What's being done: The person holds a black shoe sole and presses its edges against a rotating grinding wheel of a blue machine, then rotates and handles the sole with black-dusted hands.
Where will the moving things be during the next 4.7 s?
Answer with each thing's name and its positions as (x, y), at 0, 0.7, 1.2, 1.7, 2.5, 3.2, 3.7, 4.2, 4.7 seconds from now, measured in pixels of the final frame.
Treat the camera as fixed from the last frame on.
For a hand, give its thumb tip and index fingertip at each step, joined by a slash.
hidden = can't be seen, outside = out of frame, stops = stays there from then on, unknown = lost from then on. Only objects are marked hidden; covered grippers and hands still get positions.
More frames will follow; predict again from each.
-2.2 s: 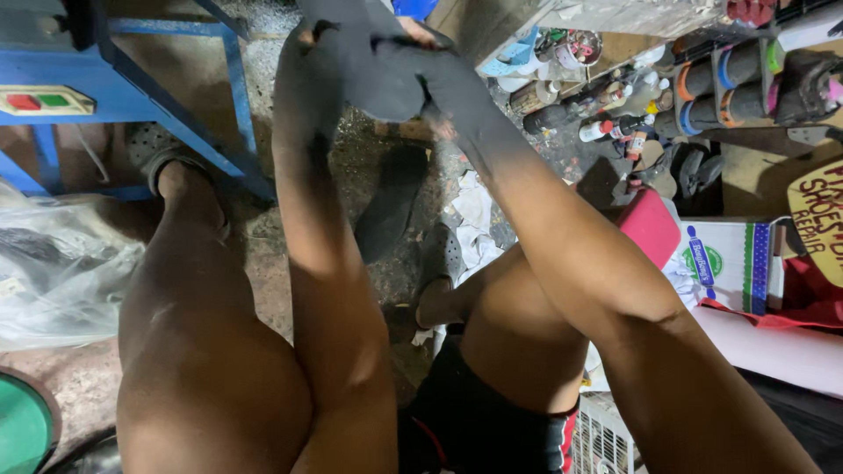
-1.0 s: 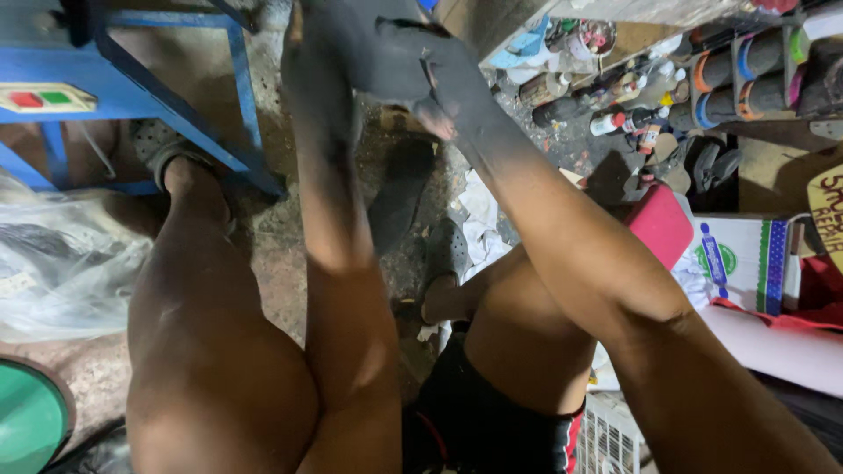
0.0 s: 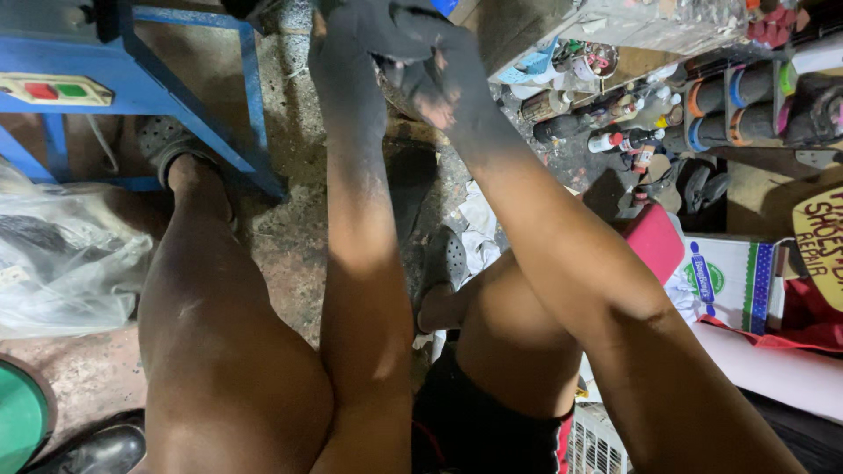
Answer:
black shoe sole: (386, 21) (382, 32) (383, 38) (386, 37) (390, 37) (390, 62) (408, 51) (408, 48) (408, 64)
left hand: (341, 2)/outside (356, 35)/(350, 1) (354, 23)/outside (336, 24)/(330, 4) outside (345, 34)/(349, 15) (358, 25)/(365, 2) (336, 12)/outside (360, 53)/(353, 10)
right hand: (416, 19)/(400, 15) (427, 44)/(411, 40) (413, 45)/(400, 7) (414, 26)/(406, 10) (408, 16)/(389, 4) (408, 68)/(404, 20) (409, 25)/(389, 11) (426, 26)/(391, 23) (429, 34)/(413, 21)

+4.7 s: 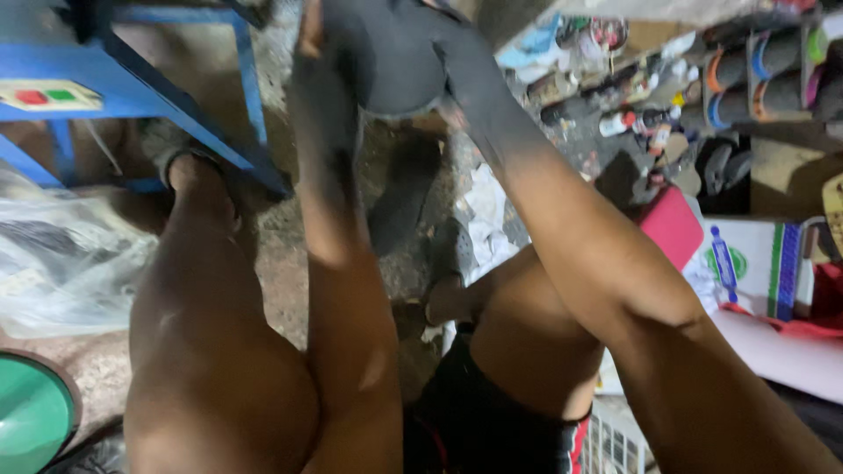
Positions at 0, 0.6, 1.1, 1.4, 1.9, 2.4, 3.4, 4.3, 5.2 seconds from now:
black shoe sole: (391, 46) (379, 35) (385, 28) (385, 43) (394, 35) (385, 49) (371, 58) (397, 31) (393, 60)
left hand: (340, 37)/outside (344, 24)/(350, 5) outside (331, 11)/(343, 11) (343, 8)/outside (343, 24)/outside (351, 42)/(349, 34) outside (333, 21)/outside
right hand: (409, 13)/(394, 0) (398, 24)/(389, 4) (386, 4)/(370, 2) (398, 25)/(387, 22) outside (399, 24)/(383, 17) (394, 23)/(383, 21) outside (411, 8)/(389, 12)

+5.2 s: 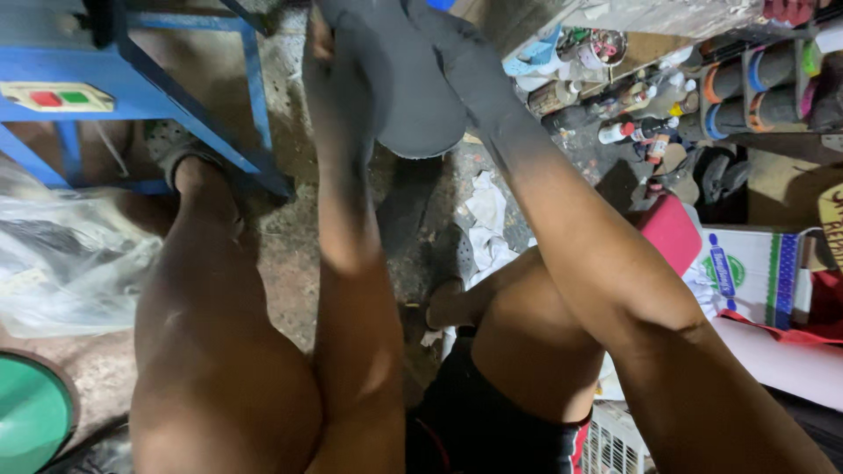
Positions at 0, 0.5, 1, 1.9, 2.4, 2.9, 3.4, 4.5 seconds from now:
black shoe sole: (402, 63) (389, 46) (402, 37) (409, 54) (426, 64) (415, 57) (438, 57) (387, 67)
left hand: (344, 24)/outside (334, 13)/(350, 29) outside (349, 4)/(364, 9) (381, 29)/(395, 22) (370, 7)/outside (389, 11)/(400, 15) (342, 15)/(354, 8)
right hand: (421, 13)/(400, 17) (407, 41)/(402, 17) (407, 11)/outside (423, 32)/(412, 28) (458, 57)/(455, 62) (433, 42)/(421, 39) (447, 38)/(432, 46) (397, 42)/(390, 32)

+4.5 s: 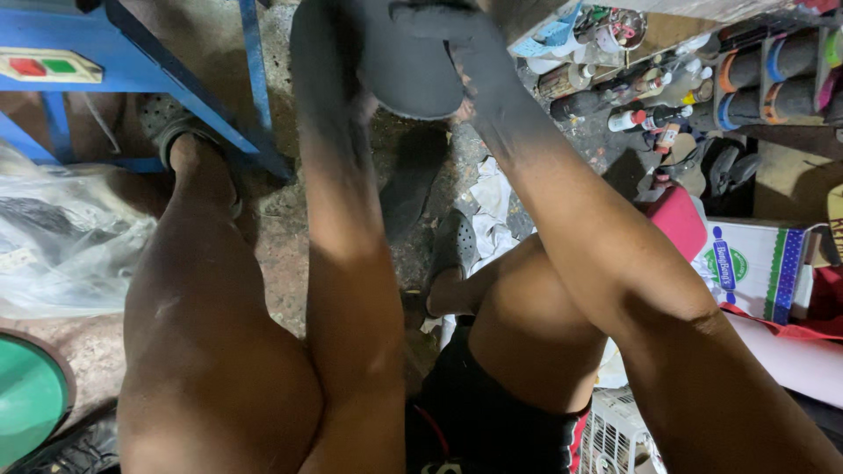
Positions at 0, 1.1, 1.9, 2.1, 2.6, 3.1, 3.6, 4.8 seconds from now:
black shoe sole: (402, 50) (445, 39) (418, 40) (428, 34) (421, 41) (419, 56) (423, 47) (391, 17)
left hand: outside outside outside outside outside outside/(360, 0) outside (373, 2)/outside
right hand: (414, 23)/(406, 12) (447, 2)/(438, 3) outside outside (414, 5)/(403, 0) (425, 19)/(414, 13) outside (415, 5)/outside

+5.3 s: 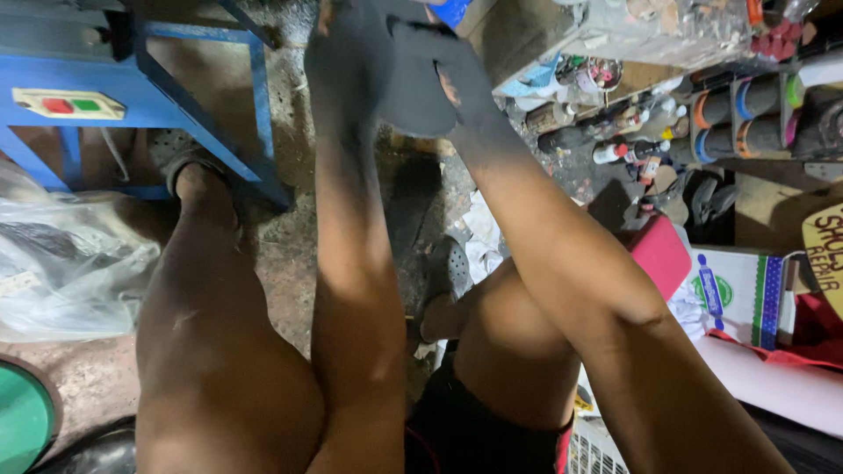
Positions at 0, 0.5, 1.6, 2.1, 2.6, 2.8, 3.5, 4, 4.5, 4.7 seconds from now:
black shoe sole: (408, 59) (418, 74) (418, 82) (411, 92) (420, 80) (422, 89) (399, 89) (402, 86) (412, 94) (412, 85)
left hand: (353, 6)/outside (361, 30)/(363, 5) (377, 32)/(377, 15) (356, 35)/(362, 68) (358, 21)/(368, 19) (363, 30)/(379, 27) (363, 46)/(360, 53) (343, 15)/(354, 8) (350, 39)/(364, 12) (340, 23)/(363, 16)
right hand: (413, 45)/(400, 38) (416, 52)/(401, 28) (424, 45)/(412, 36) (421, 63)/(411, 52) (405, 44)/(394, 42) (415, 50)/(406, 49) (411, 48)/(420, 56) (413, 46)/(402, 34) (410, 48)/(392, 33) (417, 46)/(391, 44)

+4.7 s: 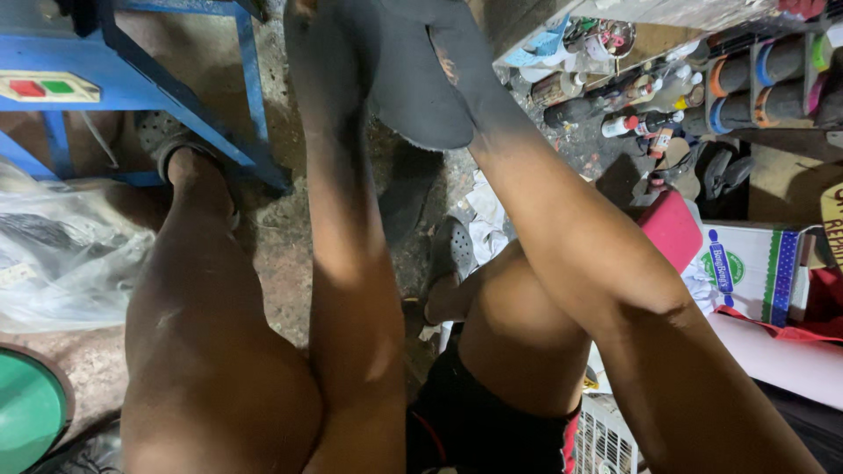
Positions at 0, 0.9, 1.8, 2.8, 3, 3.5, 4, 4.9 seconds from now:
black shoe sole: (406, 61) (386, 57) (407, 71) (389, 73) (401, 72) (409, 80) (408, 73) (387, 64)
left hand: outside (333, 14)/outside (353, 22)/(358, 28) (339, 37)/(330, 9) (332, 21)/outside (354, 27)/(358, 9) (336, 10)/(335, 4) (361, 35)/outside
right hand: (409, 16)/(381, 15) (398, 23)/(388, 5) (411, 30)/(394, 1) (411, 28)/(397, 13) (403, 7)/outside (419, 22)/(406, 27) (409, 7)/(390, 5) (402, 5)/(406, 29)

